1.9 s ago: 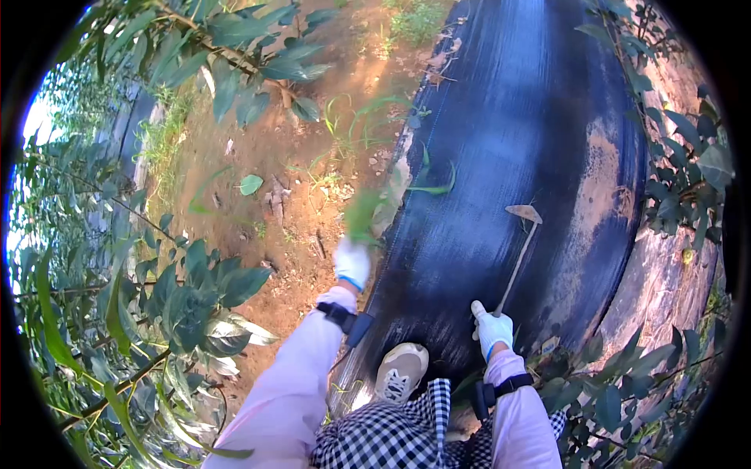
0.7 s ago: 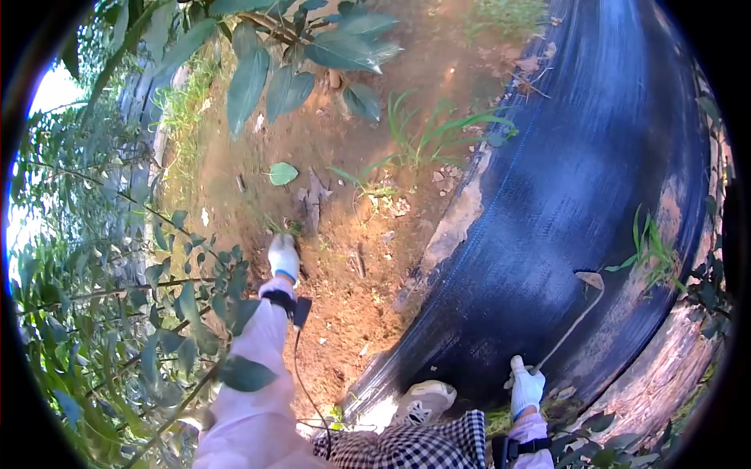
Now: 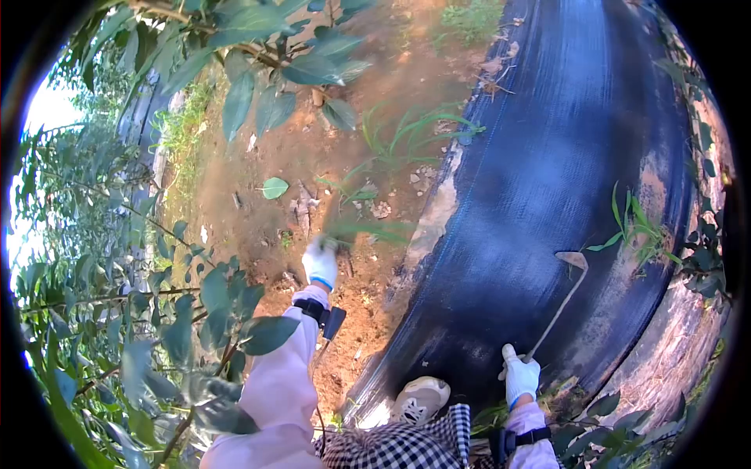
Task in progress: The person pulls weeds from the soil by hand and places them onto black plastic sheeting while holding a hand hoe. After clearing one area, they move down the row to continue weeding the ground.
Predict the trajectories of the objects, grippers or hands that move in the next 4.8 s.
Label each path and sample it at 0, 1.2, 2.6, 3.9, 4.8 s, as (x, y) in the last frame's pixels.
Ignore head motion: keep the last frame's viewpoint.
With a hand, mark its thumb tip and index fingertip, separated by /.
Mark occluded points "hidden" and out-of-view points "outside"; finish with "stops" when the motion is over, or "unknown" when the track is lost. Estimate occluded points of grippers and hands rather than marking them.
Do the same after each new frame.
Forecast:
hand hoe: (559, 308) (557, 312) (661, 289) (568, 195) (579, 194)
long-bladed grass clump: (401, 141) (402, 140) (495, 154) (618, 231) (618, 231)
left hand: (333, 238)/(330, 233) (378, 185)/(369, 176) (517, 228)/(512, 209) (400, 160)/(401, 155) (302, 161)/(295, 155)
right hand: (508, 345)/(509, 363) (506, 348)/(510, 364) (583, 344)/(571, 364) (525, 247)/(528, 266) (564, 250)/(569, 254)

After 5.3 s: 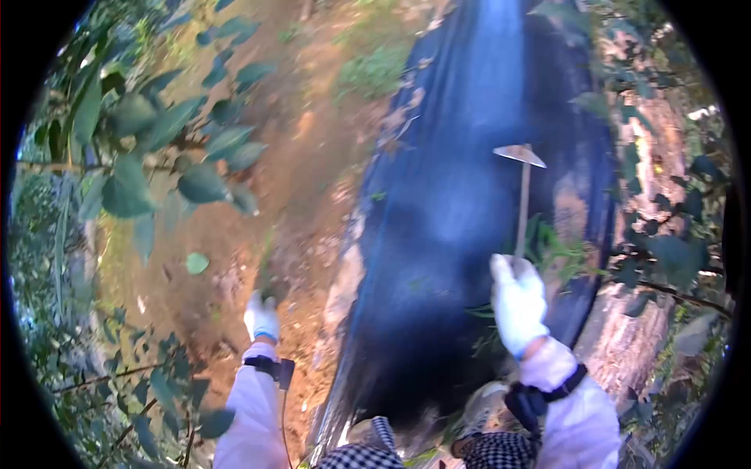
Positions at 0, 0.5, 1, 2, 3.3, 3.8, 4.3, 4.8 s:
hand hoe: (523, 211) (526, 183) (524, 180) (516, 138) (519, 121) stops
thin grass weed: (265, 260) (465, 221) stops
leafy green weed clump: (373, 73) (373, 73) (373, 73) (373, 73) (352, 75) (328, 101) (368, 90) (355, 81)
left hand: (268, 299)/(265, 294) (385, 296)/(373, 277) (324, 231)/(311, 217) (295, 135)/(286, 132) (363, 91)/(360, 90) (348, 105)/(353, 109) (369, 93)/(362, 103) (348, 90)/(339, 85)
right hand: (498, 261)/(499, 265) (490, 226)/(500, 242) (489, 228)/(497, 243) (484, 171)/(491, 192) (490, 150)/(498, 168) stops

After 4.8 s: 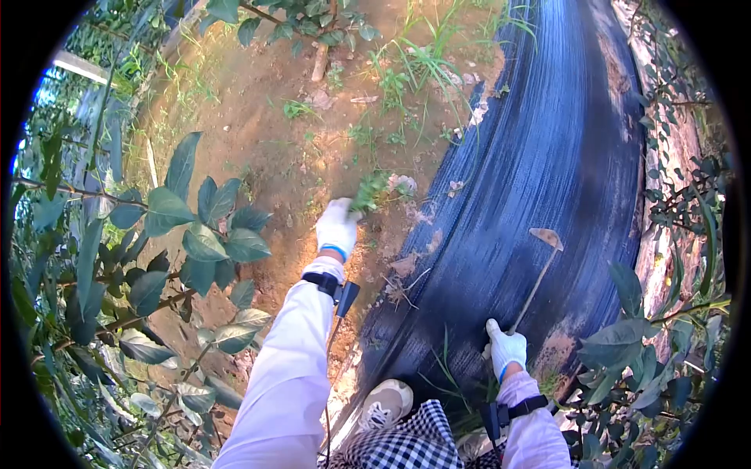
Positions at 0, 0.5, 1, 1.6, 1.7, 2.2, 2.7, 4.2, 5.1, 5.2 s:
leafy green weed clump: (370, 191) (370, 190) (408, 157) (598, 252) stops
bunch of small weed sprigs: hidden hidden hidden (362, 132) (362, 132) (362, 132) (373, 147) (312, 104) (308, 119) (302, 138)
left hand: (359, 214)/(349, 201) (369, 209)/(360, 194) (427, 176)/(423, 162) (367, 189)/(366, 181) (369, 180)/(366, 174) (381, 171)/(374, 161) (376, 161)/(369, 154) (321, 120)/(314, 118) (306, 134)/(299, 126) (296, 156)/(289, 143)

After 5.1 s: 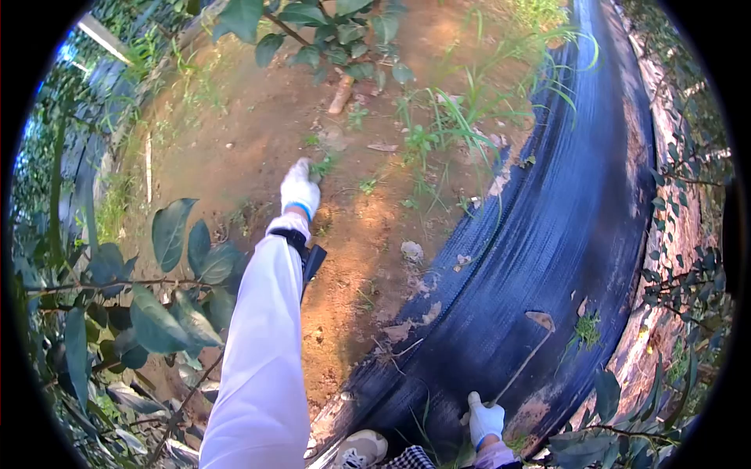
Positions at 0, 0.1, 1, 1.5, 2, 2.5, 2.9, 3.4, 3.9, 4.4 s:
bunch of small weed sprigs: (322, 168) (311, 188) (337, 250) (249, 226) (382, 192) (592, 320) stops
left hand: (315, 175)/(308, 164) (301, 197)/(295, 181) (327, 258)/(320, 248) (245, 235)/(239, 231) (363, 197)/(370, 187) (471, 296)/(464, 255) (313, 260)/(308, 253) (293, 223)/(292, 216) (290, 256)/(286, 249) (300, 260)/(297, 249)

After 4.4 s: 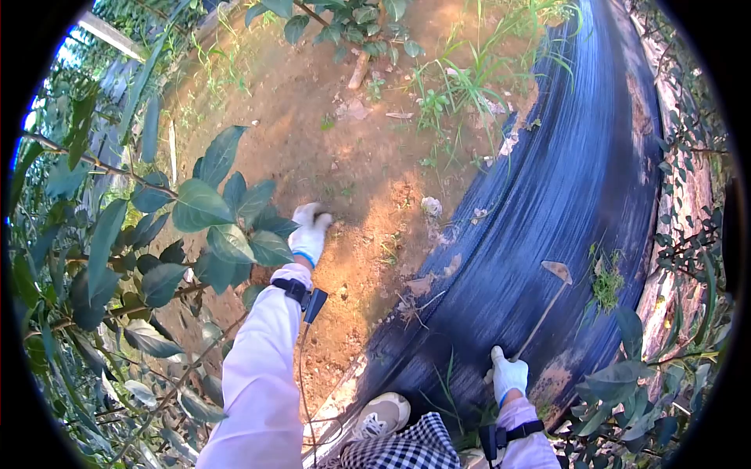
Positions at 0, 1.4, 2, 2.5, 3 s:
left hand: (326, 216)/(323, 207) (345, 240)/(338, 230) (366, 305)/(365, 298) (364, 323)/(362, 319) (384, 362)/(387, 355)

